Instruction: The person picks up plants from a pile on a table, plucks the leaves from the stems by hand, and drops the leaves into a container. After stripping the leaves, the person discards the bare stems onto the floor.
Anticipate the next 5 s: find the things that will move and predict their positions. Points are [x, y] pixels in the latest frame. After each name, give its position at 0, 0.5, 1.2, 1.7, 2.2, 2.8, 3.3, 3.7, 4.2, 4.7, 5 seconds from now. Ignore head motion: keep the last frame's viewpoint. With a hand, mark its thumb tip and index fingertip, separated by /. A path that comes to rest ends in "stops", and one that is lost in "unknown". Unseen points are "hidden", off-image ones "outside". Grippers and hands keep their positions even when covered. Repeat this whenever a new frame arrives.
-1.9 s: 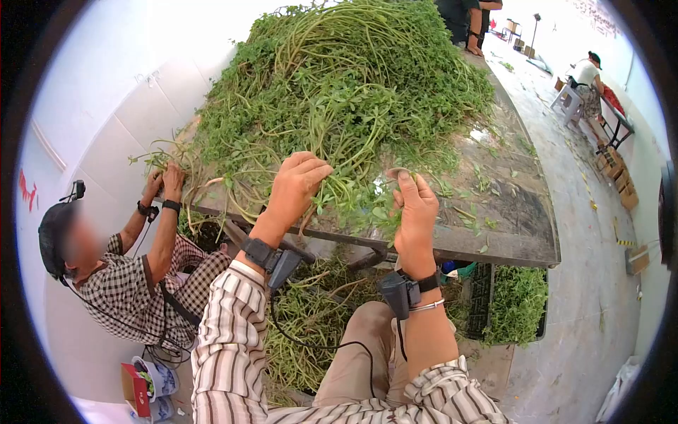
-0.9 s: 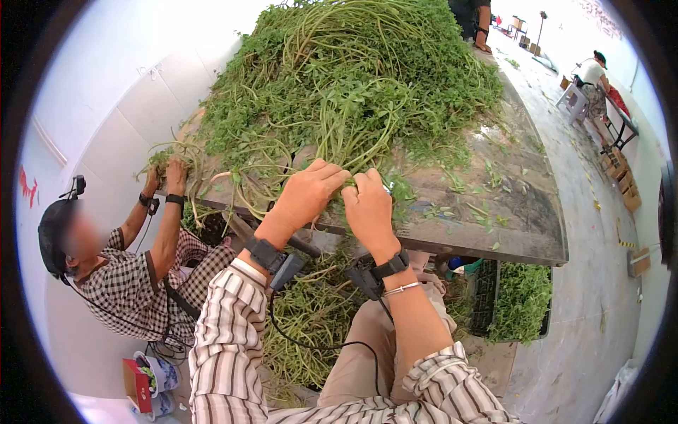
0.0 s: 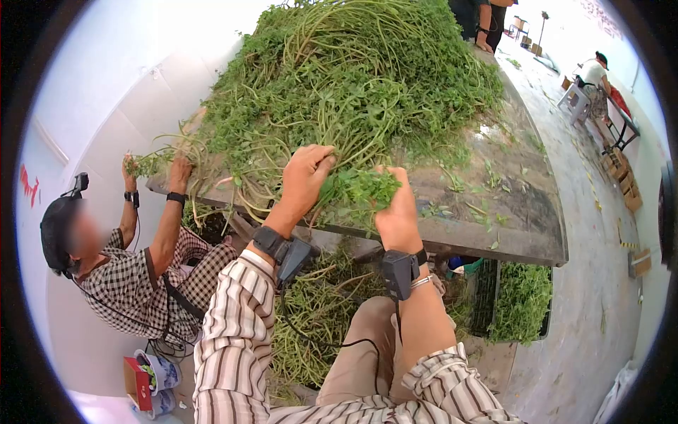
bunch of plucked green leaves: [366, 191] [410, 187] [421, 196] [420, 199] [404, 203] [371, 219] [363, 216] [360, 211] [415, 202] [579, 285] [556, 292]
leafy green plant stem: hidden [327, 136] [324, 133] [322, 131] [345, 148] [351, 174] [351, 179] [357, 169] hidden hidden hidden
left hand: [331, 159]/[331, 150] [327, 140]/[320, 135] [320, 145]/[318, 134] [320, 133]/[324, 138] [335, 155]/[336, 146] [337, 177]/[346, 167] [338, 179]/[348, 170] [343, 172]/[352, 162] [342, 161]/[344, 132] [405, 187]/[401, 166] [405, 190]/[401, 173]
right hand: [388, 169]/[382, 170] [431, 172]/[422, 168] [447, 176]/[433, 177] [442, 171]/[436, 179] [424, 170]/[414, 167] [362, 190]/[371, 182] [364, 191]/[369, 190] [371, 185]/[368, 181] [421, 211]/[445, 176] [591, 287]/[602, 273] [580, 283]/[585, 279]

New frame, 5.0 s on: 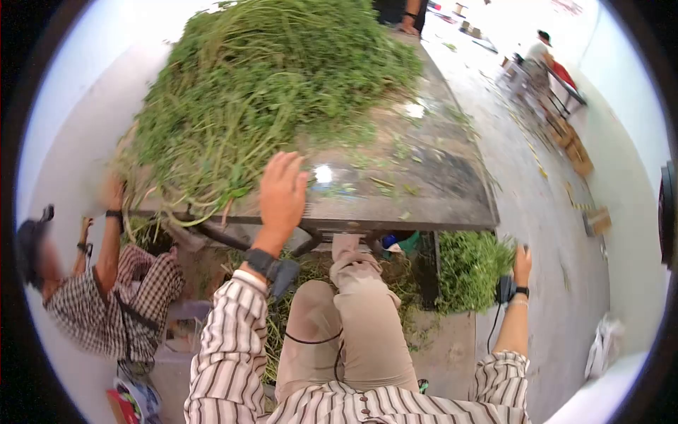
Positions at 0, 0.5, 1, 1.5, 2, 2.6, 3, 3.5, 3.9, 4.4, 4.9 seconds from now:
bunch of plucked green leaves: hidden hidden hidden hidden hidden hidden hidden hidden hidden [288, 192] [311, 184]
leafy green plant stem: hidden hidden hidden [229, 129] [250, 96] [263, 102] [279, 145] [285, 153] [286, 156] [284, 150] [247, 158]
left hand: [303, 174]/[298, 158] [305, 178]/[301, 163] [200, 195]/[199, 176] [229, 140]/[226, 129] [241, 106]/[240, 102] [251, 110]/[252, 102] [268, 151]/[276, 137] [266, 161]/[278, 143] [275, 164]/[281, 151] [281, 147]/[282, 140] [242, 167]/[248, 147]
right hand: [520, 245]/[526, 241] [382, 293]/[367, 273] [197, 216]/[182, 203] [304, 156]/[298, 154] [313, 163]/[308, 159] [305, 163]/[296, 162] [301, 164]/[298, 139] [290, 167]/[288, 148] [293, 167]/[294, 165] [306, 161]/[297, 156] [341, 148]/[334, 155]

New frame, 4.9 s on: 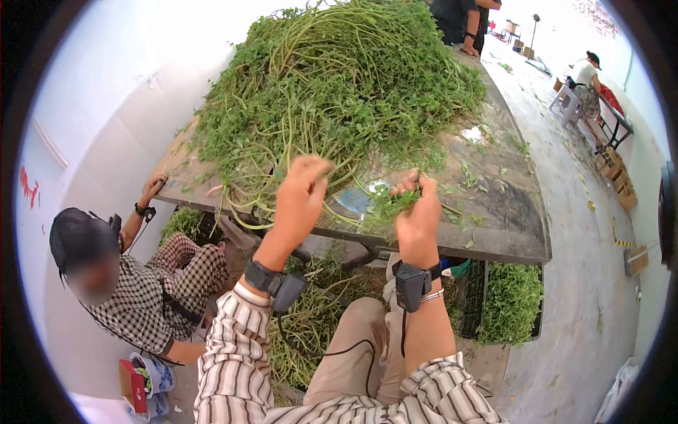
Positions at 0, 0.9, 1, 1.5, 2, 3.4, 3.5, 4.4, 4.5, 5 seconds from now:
bunch of plucked green leaves: [390, 206] [379, 197] [374, 197] [339, 235] [373, 222] [401, 207] [401, 205] [405, 212] [405, 212] [398, 214]
leafy green plant stem: hidden [332, 196] [332, 195] [326, 191] [307, 182] hidden hidden hidden hidden hidden
long green plant stem: hidden hidden hidden hidden hidden [256, 167] [256, 167] [271, 172] [271, 170] [273, 136]
left hand: [323, 182]/[331, 163] [321, 200]/[325, 190] [320, 201]/[324, 191] [316, 192]/[320, 181] [297, 170]/[302, 155] [258, 169]/[249, 146] [261, 172]/[253, 148] [279, 200]/[278, 193] [278, 193]/[276, 189] [265, 140]/[265, 136]
right hand: [422, 174]/[415, 181] [342, 203]/[345, 195] [342, 202]/[346, 199] [338, 200]/[339, 212] [391, 183]/[379, 183] [435, 190]/[426, 186] [434, 188]/[426, 184] [420, 200]/[417, 185] [426, 195]/[415, 188] [419, 197]/[414, 184]

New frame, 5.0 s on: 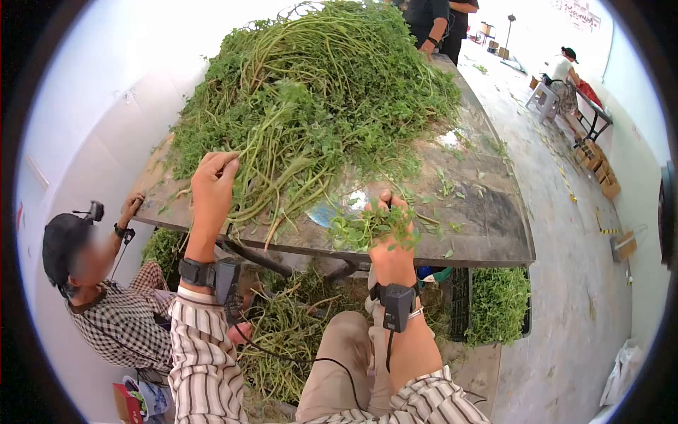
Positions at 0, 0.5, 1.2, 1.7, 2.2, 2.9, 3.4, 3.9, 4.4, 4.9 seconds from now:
bunch of plucked green leaves: [373, 228] [351, 252] [317, 257] [313, 255] [306, 252] [345, 232] [372, 229] [373, 228] [373, 235] [361, 247]
long green plant stem: [244, 155] [296, 180] [290, 203] [285, 207] [281, 207] [275, 187] hidden hidden hidden hidden
branching leafy plant stem: hidden hidden hidden hidden hidden hidden [288, 153] [287, 128] [299, 137] [290, 168]
left hand: [236, 159]/[236, 155] [280, 186]/[282, 179] [277, 210]/[282, 200] [270, 211]/[275, 202] [269, 211]/[271, 203] [274, 186]/[275, 177] [282, 166]/[271, 159] [280, 141]/[283, 138] [286, 148]/[293, 141] [275, 172]/[278, 154]
right hand: [394, 210]/[388, 197] [360, 200]/[350, 197] [317, 211]/[320, 183] [310, 217]/[309, 202] [314, 209]/[310, 202] [373, 197]/[364, 190] [395, 194]/[386, 190] [396, 194]/[386, 190] [392, 194]/[382, 196] [370, 192]/[360, 194]

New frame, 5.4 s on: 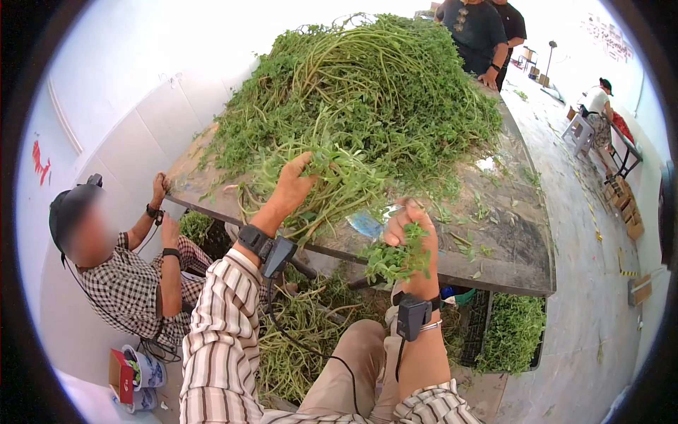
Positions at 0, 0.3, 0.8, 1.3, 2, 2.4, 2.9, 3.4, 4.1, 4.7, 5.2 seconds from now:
bunch of plucked green leaves: [398, 257] [404, 255] [400, 256] [405, 252] [359, 261] [354, 265] [354, 259] [369, 254] [348, 277] [347, 264] [367, 251]
branching leafy plant stem: [329, 174] [328, 172] [322, 175] [321, 184] [320, 195] [331, 204] [340, 204] [333, 206] [337, 215] [345, 205] [327, 196]
left hand: [318, 175]/[325, 160] [307, 170]/[310, 158] [307, 170]/[314, 158] [310, 169]/[316, 168] [322, 189]/[328, 179] [318, 197]/[334, 190] [325, 198]/[332, 192] [329, 197]/[333, 189] [329, 212]/[343, 197] [328, 203]/[337, 194] [312, 190]/[320, 181]
right hand: [414, 206]/[404, 204] [423, 207]/[414, 201] [413, 206]/[405, 202] [418, 206]/[414, 205] [361, 205]/[358, 200] [352, 224]/[351, 222] [364, 222]/[364, 219] [388, 208]/[379, 210] [339, 220]/[336, 230] [359, 221]/[356, 224] [392, 206]/[385, 207]

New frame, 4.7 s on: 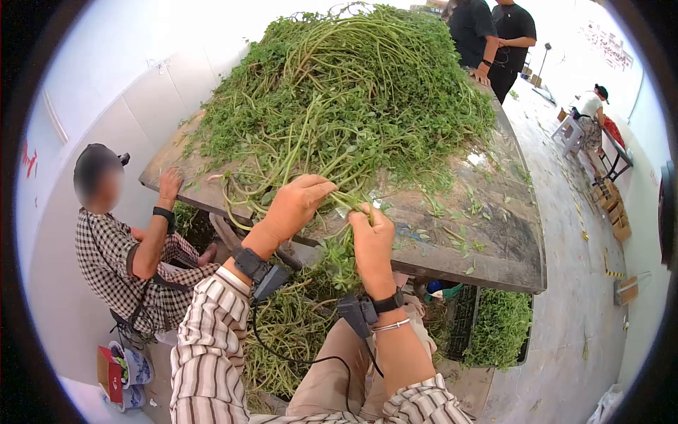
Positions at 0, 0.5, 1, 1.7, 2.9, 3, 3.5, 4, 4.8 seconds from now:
bunch of plucked green leaves: [341, 260] [363, 247] [347, 262] [352, 246] [549, 323] [567, 320] hidden hidden hidden
branching leafy plant stem: [338, 197] [320, 188] [307, 189] [308, 191] hidden hidden hidden hidden hidden
left hand: [321, 195]/[331, 186] [305, 181]/[313, 172] [300, 183]/[307, 174] [290, 158]/[285, 141] [262, 286]/[258, 267] [263, 286]/[259, 267] [263, 287]/[258, 269] [275, 288]/[272, 272] [281, 266]/[282, 252]
right hand: [354, 215]/[351, 218] [391, 201]/[383, 201] [341, 221]/[347, 223] [373, 201]/[365, 201] [585, 299]/[580, 289] [598, 301]/[593, 295] [558, 304]/[563, 300] [383, 421]/[379, 407] [312, 238]/[297, 235]

